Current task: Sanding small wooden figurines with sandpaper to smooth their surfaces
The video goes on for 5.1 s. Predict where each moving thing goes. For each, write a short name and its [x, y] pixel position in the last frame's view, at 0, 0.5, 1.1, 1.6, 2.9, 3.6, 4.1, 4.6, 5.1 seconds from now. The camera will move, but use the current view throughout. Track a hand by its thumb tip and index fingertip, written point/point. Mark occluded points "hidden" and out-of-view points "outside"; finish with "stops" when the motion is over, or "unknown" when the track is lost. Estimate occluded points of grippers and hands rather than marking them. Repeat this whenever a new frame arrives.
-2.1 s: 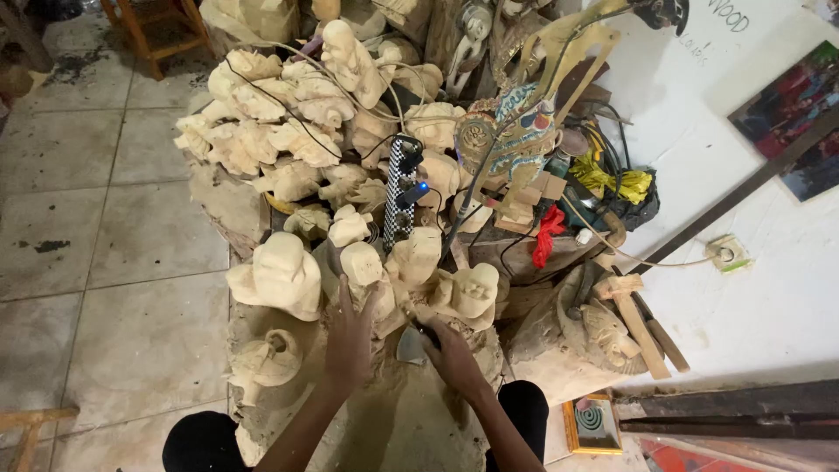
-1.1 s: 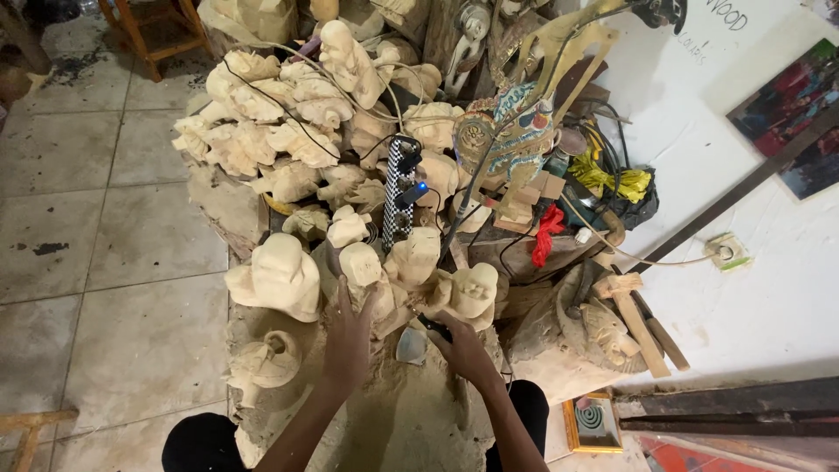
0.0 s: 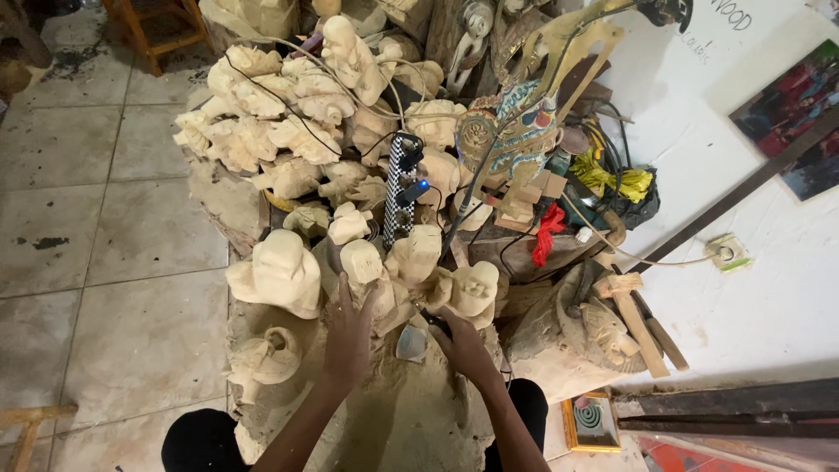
black handheld rotary tool: [440, 325] [434, 336] [433, 334] [430, 335] [436, 334] [430, 339] [426, 344] [421, 348] [425, 338]
right hand: [427, 325]/[427, 323] [421, 336]/[424, 335] [425, 337]/[422, 320] [419, 334]/[418, 323] [424, 333]/[420, 320] [419, 338]/[416, 330] [413, 344]/[413, 340] [406, 347]/[401, 338] [417, 341]/[418, 328]

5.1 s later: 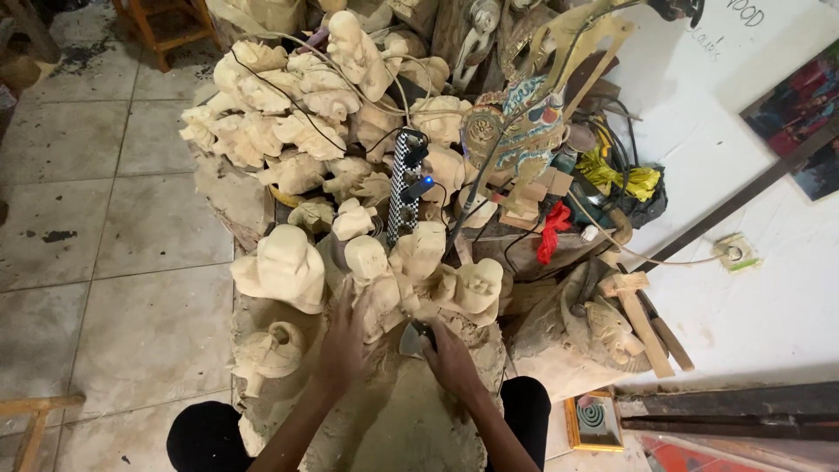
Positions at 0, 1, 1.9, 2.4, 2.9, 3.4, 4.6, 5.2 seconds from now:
left hand: [365, 334]/[367, 285] [367, 337]/[363, 285] [391, 330]/[386, 276] [382, 330]/[386, 276] [385, 334]/[383, 284] [386, 332]/[385, 281] [388, 336]/[385, 288] [390, 330]/[387, 287]
right hand: [419, 338]/[420, 324] [411, 334]/[412, 335] [409, 337]/[408, 333] [403, 342]/[401, 337] [406, 340]/[402, 332] [407, 345]/[402, 333] [404, 344]/[399, 329] [406, 343]/[401, 340]

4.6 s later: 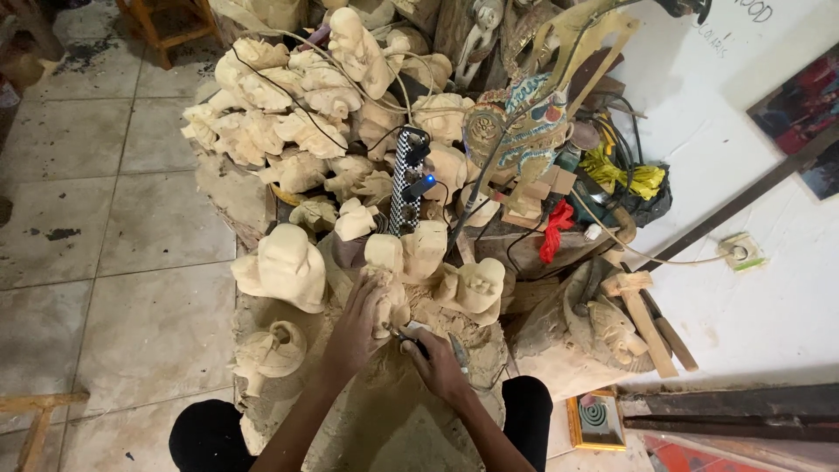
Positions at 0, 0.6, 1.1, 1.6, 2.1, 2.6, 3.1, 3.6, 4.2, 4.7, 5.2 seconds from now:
black handheld rotary tool: [418, 345] [420, 344] [422, 344] [430, 328] [428, 333] [441, 328] [431, 324] [428, 319] [427, 321] [430, 324] [433, 335]
left hand: [388, 336]/[385, 288] [390, 330]/[387, 287] [392, 335]/[387, 287] [402, 336]/[385, 278] stops
right hand: [404, 344]/[400, 328] [406, 343]/[401, 340] [408, 342]/[404, 342] [418, 327]/[413, 324] [409, 328]/[411, 329] [427, 325]/[424, 327] [416, 327]/[413, 318] [410, 321]/[410, 316] [410, 324]/[409, 319] [412, 327]/[414, 322] [412, 331]/[413, 330]

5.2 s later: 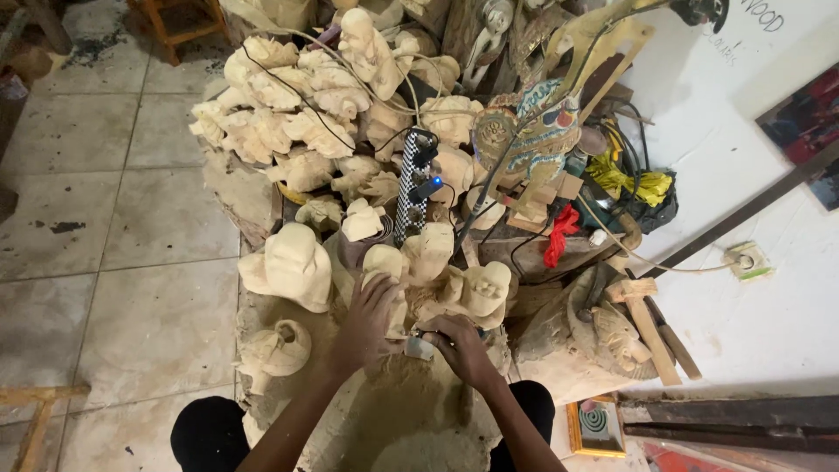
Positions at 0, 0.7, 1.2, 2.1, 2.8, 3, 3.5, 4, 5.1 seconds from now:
left hand: [406, 343]/[406, 285] [416, 354]/[406, 283] [393, 311]/[402, 285] [416, 359]/[400, 287] [405, 345]/[409, 287] [412, 351]/[407, 289] stops

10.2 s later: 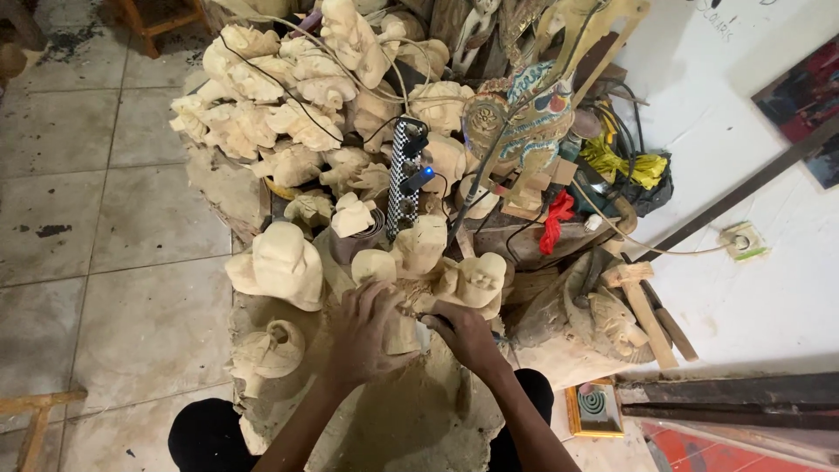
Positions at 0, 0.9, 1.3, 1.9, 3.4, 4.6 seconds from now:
left hand: [423, 353]/[401, 291] [416, 349]/[394, 286] [414, 346]/[390, 283] [417, 348]/[400, 291] [406, 350]/[390, 299] [410, 361]/[397, 306]

